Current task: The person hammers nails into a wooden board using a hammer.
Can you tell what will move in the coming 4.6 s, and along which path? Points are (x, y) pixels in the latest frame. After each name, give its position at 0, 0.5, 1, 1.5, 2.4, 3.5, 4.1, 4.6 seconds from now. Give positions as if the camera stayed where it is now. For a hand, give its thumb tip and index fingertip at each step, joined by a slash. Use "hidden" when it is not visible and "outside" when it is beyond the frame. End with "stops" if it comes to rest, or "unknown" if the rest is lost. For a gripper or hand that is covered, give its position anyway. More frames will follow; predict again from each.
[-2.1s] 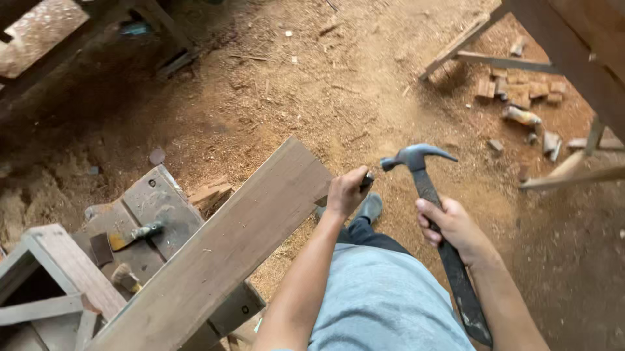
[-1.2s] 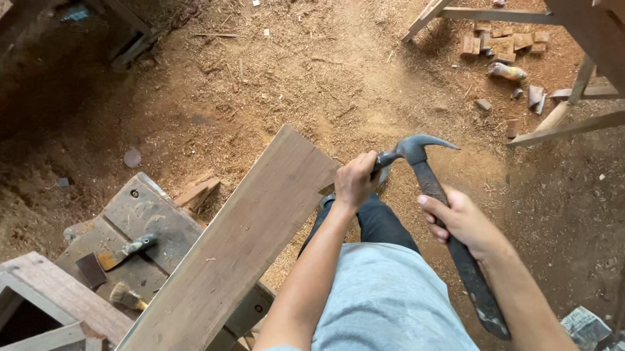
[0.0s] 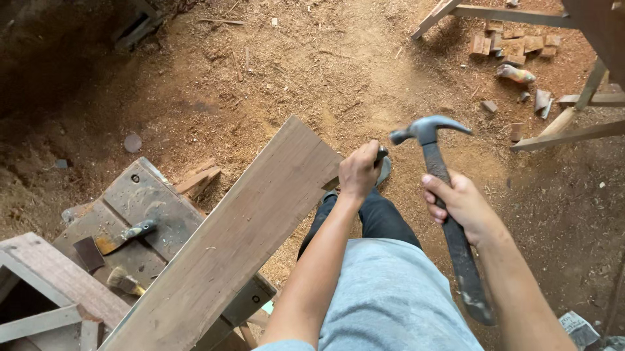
claw hammer with black handle: (445, 200) (449, 198) (441, 209) (441, 210) (450, 207) (451, 203) (446, 208) (438, 216)
left hand: (380, 154)/(374, 152) (381, 155)/(374, 153) (379, 160)/(373, 154) (376, 160)/(370, 158) (387, 157)/(381, 151) (383, 158)/(375, 156) (382, 165)/(374, 160) (381, 166)/(373, 161)
right hand: (425, 179)/(430, 185) (426, 177)/(432, 184) (422, 188)/(428, 195) (420, 190)/(427, 197) (429, 189)/(434, 196) (428, 185)/(434, 193) (422, 191)/(428, 199) (418, 195)/(425, 201)

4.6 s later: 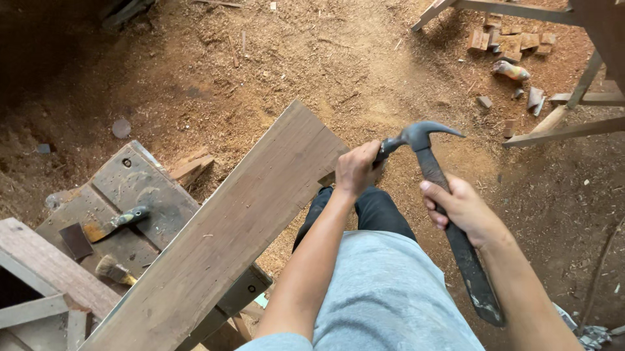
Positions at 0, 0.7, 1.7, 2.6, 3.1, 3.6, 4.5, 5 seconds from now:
claw hammer with black handle: (444, 205) (464, 205) (468, 194) (464, 193) (462, 195) (459, 197) (459, 188) (458, 186)
chisel with dark handle: (354, 167) (370, 155) (369, 156) (370, 155) (369, 154) (367, 153) stops
left hand: (386, 155)/(379, 149) (401, 145)/(394, 138) (400, 146)/(394, 141) (398, 144)/(392, 139) (399, 142)/(393, 137) (396, 141)/(389, 138) (396, 140)/(389, 137) (389, 143)/(381, 139)
right hand: (425, 183)/(432, 190) (446, 184)/(450, 195) (447, 175)/(452, 184) (444, 173)/(448, 180) (446, 173)/(450, 181) (442, 175)/(448, 182) (443, 167)/(447, 174) (440, 165)/(443, 174)

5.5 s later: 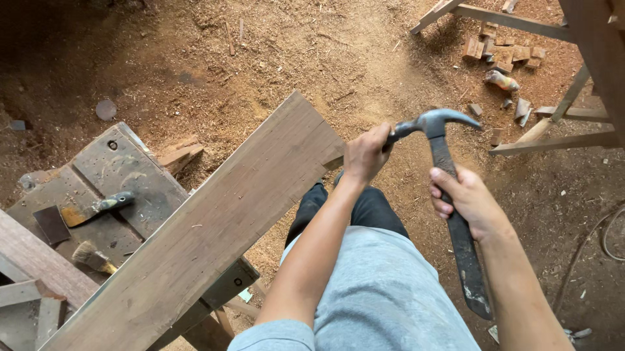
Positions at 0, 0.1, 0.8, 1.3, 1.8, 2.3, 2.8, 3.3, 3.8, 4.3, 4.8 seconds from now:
claw hammer with black handle: (451, 193) (454, 194) (455, 191) (443, 191) (440, 202) (444, 207) (437, 201) (444, 194) (439, 199) (443, 191) (435, 195)
chisel with dark handle: (362, 151) (363, 151) (362, 152) (355, 155) (354, 162) (353, 163) (352, 162) (353, 162) (351, 162) stops
left hand: (396, 138)/(388, 135) (394, 141)/(387, 135) (393, 141)/(385, 136) (385, 142)/(378, 135) (386, 152)/(379, 146) (383, 155)/(379, 149) (381, 154)/(375, 150) (381, 153)/(375, 148) (381, 151)/(374, 146) (375, 144)/(368, 142) (374, 144)/(370, 138)
right hand: (437, 172)/(442, 181) (438, 171)/(441, 180) (436, 169)/(441, 177) (426, 171)/(430, 179) (422, 182)/(428, 191) (428, 189)/(432, 198) (422, 180)/(428, 188) (426, 174)/(429, 182) (422, 176)/(427, 184) (424, 168)/(427, 175) (417, 174)/(422, 181)

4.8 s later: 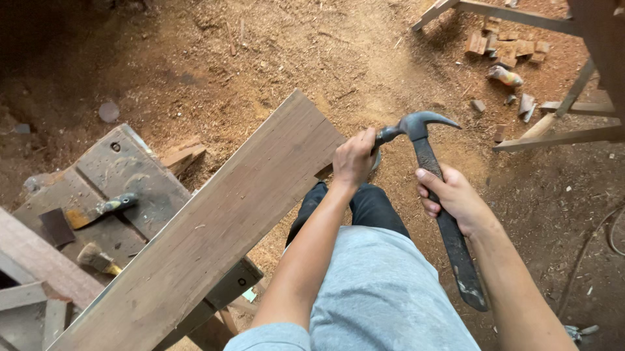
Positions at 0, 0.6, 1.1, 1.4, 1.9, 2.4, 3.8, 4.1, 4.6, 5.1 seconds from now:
claw hammer with black handle: (438, 193) (437, 193) (443, 185) (445, 184) (438, 194) (445, 189) (432, 205) (429, 206) (433, 206) (449, 200)
chisel with dark handle: (352, 157) (351, 157) (352, 156) (351, 159) (350, 160) (349, 161) (345, 166) (342, 167) (340, 172) (343, 173)
left hand: (377, 142)/(372, 137) (376, 141)/(371, 136) (375, 141)/(370, 138) (376, 142)/(370, 138) (378, 147)/(372, 141) (376, 147)/(368, 145) (372, 154)/(368, 150) (368, 152)/(364, 151) (365, 160)/(359, 157) (373, 165)/(367, 157)
right hand: (420, 172)/(425, 180) (421, 171)/(426, 178) (423, 165)/(428, 173) (425, 163)/(429, 170) (422, 173)/(425, 182) (425, 168)/(430, 176) (417, 185)/(422, 192) (415, 187)/(420, 195) (413, 188)/(419, 195) (432, 180)/(436, 187)

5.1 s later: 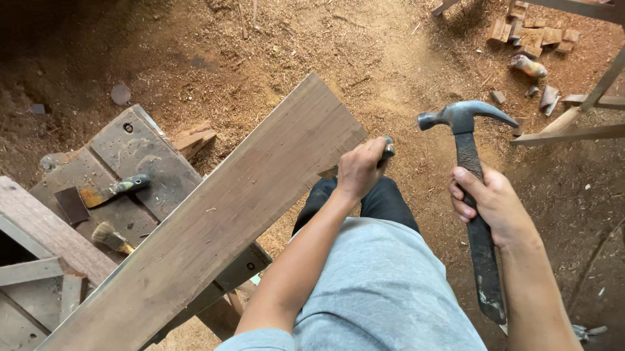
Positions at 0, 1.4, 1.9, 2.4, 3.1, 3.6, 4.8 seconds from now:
claw hammer with black handle: (473, 193) (456, 205) (453, 210) (434, 215) (436, 223) (443, 229) (449, 238)
chisel with dark handle: (359, 162) (353, 169) (351, 170) (348, 174) (352, 179) stops
left hand: (392, 154)/(386, 145) (381, 161)/(379, 150) (384, 161)/(376, 157) (381, 165)/(376, 155) (386, 173)/(377, 170) (383, 167)/(375, 162) (385, 171)/(381, 165)
right hand: (456, 171)/(459, 179) (435, 187)/(439, 193) (434, 194)/(436, 201) (417, 199)/(424, 205) (419, 203)/(424, 211) (426, 210)/(429, 218) (433, 220)/(434, 228)

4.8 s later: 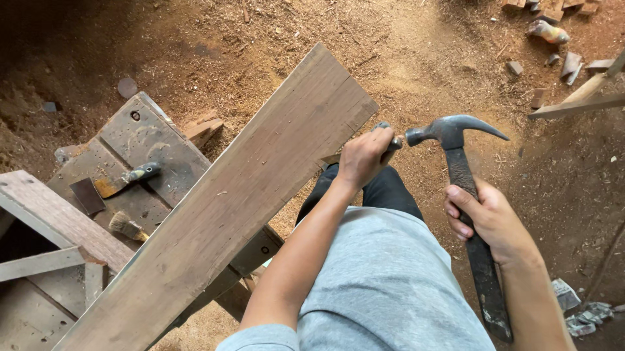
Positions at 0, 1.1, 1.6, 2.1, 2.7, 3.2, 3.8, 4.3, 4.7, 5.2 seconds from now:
claw hammer with black handle: (467, 207) (454, 209) (460, 201) (454, 212) (449, 207) (450, 210) (454, 207) (454, 198) (458, 193) (456, 183)
chisel with dark handle: (363, 152) (356, 157) (359, 154) (358, 158) (356, 156) (351, 160) (356, 151) (358, 149) (359, 145) (359, 143)
left hand: (396, 143)/(391, 136) (392, 149)/(381, 149) (393, 145)/(382, 145) (395, 149)/(384, 148) (391, 149)/(382, 145) (384, 148)/(376, 146) (392, 144)/(386, 136) (394, 140)/(387, 133) (393, 139)/(387, 128) (392, 132)/(382, 126)
right hand: (449, 189)/(451, 197) (438, 197)/(441, 203) (439, 193)/(441, 196) (437, 197)/(439, 204) (429, 194)/(434, 201) (432, 198)/(435, 204) (436, 193)/(438, 201) (438, 183)/(442, 193) (438, 174)/(441, 182) (436, 165)/(440, 172)

